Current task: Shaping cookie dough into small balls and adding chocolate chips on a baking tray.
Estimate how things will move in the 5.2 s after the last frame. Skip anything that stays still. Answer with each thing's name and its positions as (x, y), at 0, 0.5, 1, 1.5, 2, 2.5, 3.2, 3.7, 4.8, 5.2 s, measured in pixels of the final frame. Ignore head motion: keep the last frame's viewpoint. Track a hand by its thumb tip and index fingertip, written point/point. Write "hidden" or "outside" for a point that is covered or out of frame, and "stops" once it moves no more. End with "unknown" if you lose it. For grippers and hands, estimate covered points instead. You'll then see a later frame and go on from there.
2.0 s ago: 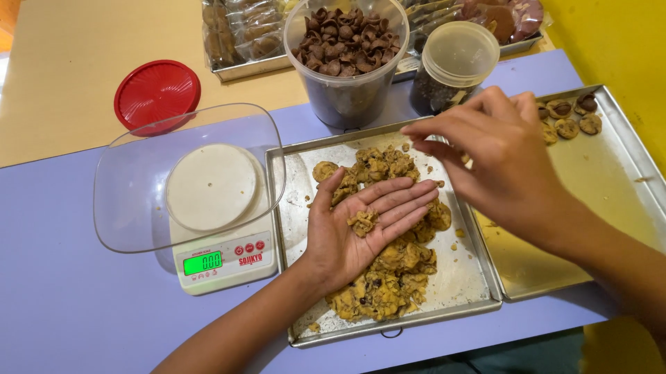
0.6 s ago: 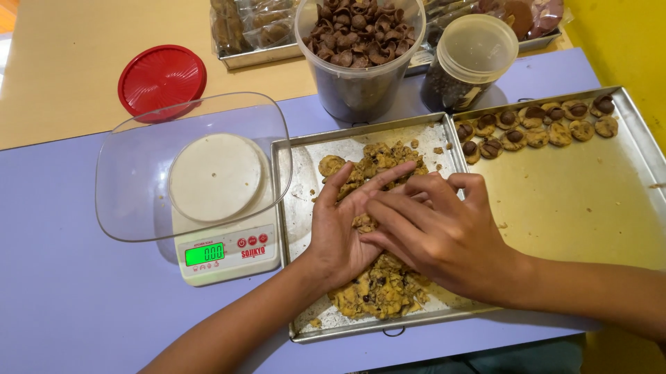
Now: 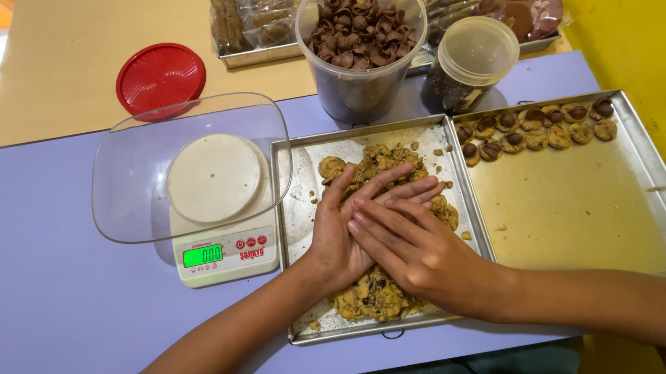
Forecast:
left hand: (357, 166)/(411, 171) (344, 162)/(407, 164) (342, 162)/(407, 167) (339, 160)/(407, 165) (336, 161)/(412, 170) (335, 157)/(407, 169) (335, 158)/(419, 178) (371, 182)/(403, 197) (370, 180)/(419, 173) (365, 183)/(401, 177)
right hand: (382, 245)/(353, 225) (365, 235)/(349, 225) (361, 240)/(357, 217) (384, 230)/(357, 224) (377, 266)/(362, 231) (372, 265)/(353, 216) (370, 294)/(353, 234) (387, 246)/(368, 202) (398, 270)/(380, 227) (387, 259)/(362, 178)

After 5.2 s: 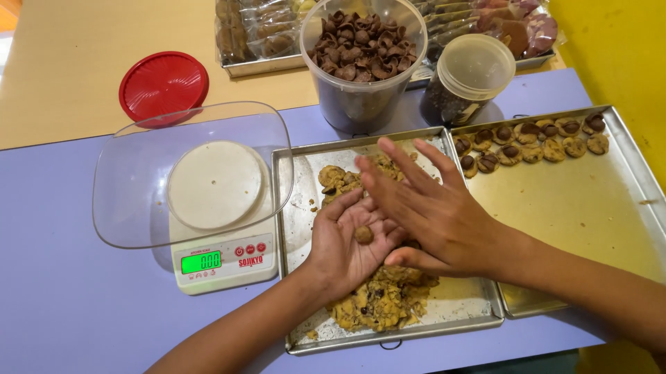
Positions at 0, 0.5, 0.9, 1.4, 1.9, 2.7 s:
left hand: (365, 191)/(400, 186) (358, 182)/(412, 166) (346, 217)/(405, 163) (339, 176)/(389, 148) (418, 235)/(357, 175) (323, 170)/(400, 166)
right hand: (386, 268)/(363, 188) (335, 310)/(302, 204) (331, 323)/(284, 218) (339, 292)/(291, 203) (344, 252)/(321, 171) (374, 250)/(370, 224)

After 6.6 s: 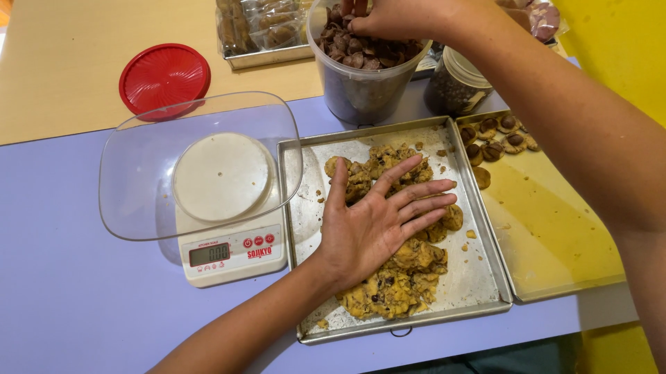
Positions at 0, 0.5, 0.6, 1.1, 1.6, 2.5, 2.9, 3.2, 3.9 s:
chocolate shell-shaped chip: hidden hidden hidden (446, 58) (490, 172) (484, 173) (487, 172) (487, 172) hidden

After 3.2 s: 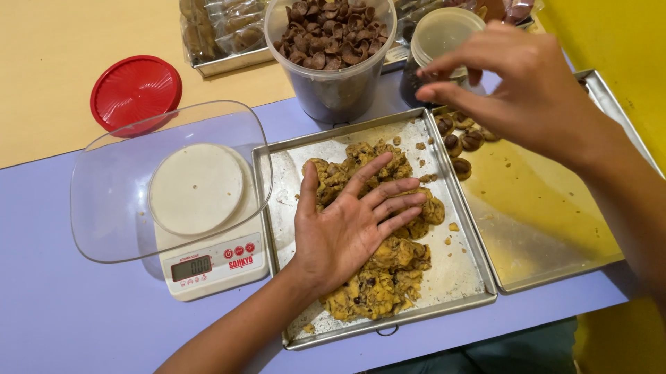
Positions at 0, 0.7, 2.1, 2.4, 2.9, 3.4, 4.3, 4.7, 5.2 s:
small cookie dough piece: hidden hidden (416, 148) (420, 148) (350, 216) (342, 200) (351, 204) stops
left hand: (311, 162)/(395, 155) (310, 164)/(391, 168) (309, 159)/(381, 167) (307, 152)/(370, 150) (329, 163)/(393, 165) (305, 152)/(376, 154) (308, 152)/(385, 158) stops
right hand: (419, 101)/(424, 82) (400, 146)/(397, 130) (416, 150)/(411, 145) (415, 154)/(412, 142) (372, 230)/(352, 208) (415, 172)/(407, 141) (414, 166)/(411, 156) (414, 168)/(416, 160) (417, 163)/(411, 154)

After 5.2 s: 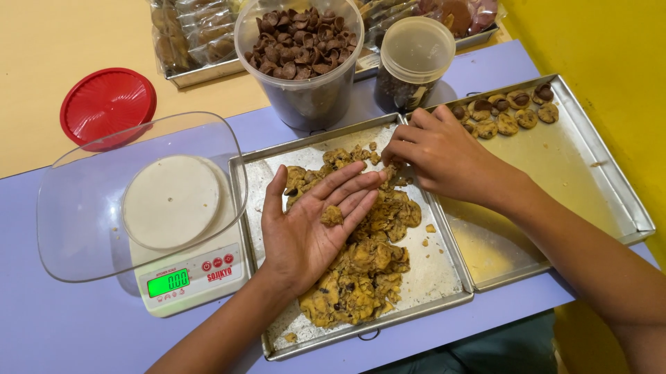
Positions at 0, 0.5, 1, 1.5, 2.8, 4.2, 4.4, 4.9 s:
left hand: (284, 165)/(362, 165) (290, 168)/(365, 165) (289, 170)/(365, 164) (290, 171)/(366, 163) (288, 170)/(364, 162) (289, 169)/(374, 175) (299, 168)/(375, 182) (301, 171)/(376, 182)
right hand: (396, 169)/(390, 161) (402, 147)/(402, 140) (337, 230)/(322, 205) (341, 236)/(331, 226) (335, 236)/(324, 220) (359, 285)/(342, 246) (343, 270)/(322, 228) (361, 237)/(343, 210)

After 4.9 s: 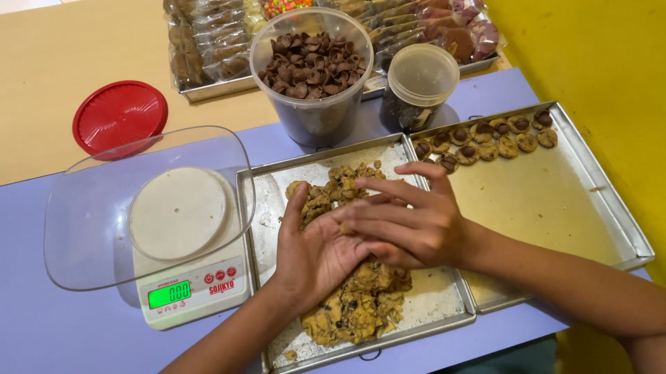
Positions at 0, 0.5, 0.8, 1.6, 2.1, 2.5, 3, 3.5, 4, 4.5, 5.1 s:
small cookie dough piece: (347, 229) (347, 238) (343, 240) (333, 243) (339, 242) (343, 241) (349, 241) (338, 241) (328, 241) stops
left hand: (309, 184)/(381, 197) (301, 178)/(392, 195) (334, 194)/(384, 204) (335, 196)/(390, 196) (341, 199)/(369, 209) (340, 200)/(372, 201) (338, 198)/(389, 197) (330, 198)/(374, 195) (328, 193)/(376, 184) stops
right hand: (365, 249)/(348, 223) (370, 297)/(350, 260) (364, 290)/(347, 253) (344, 313)/(326, 267) (361, 246)/(338, 215) (351, 276)/(323, 227) (384, 289)/(358, 258) (340, 300)/(318, 255) (390, 152)/(380, 142) (389, 174)/(380, 159) (382, 177)/(381, 167)

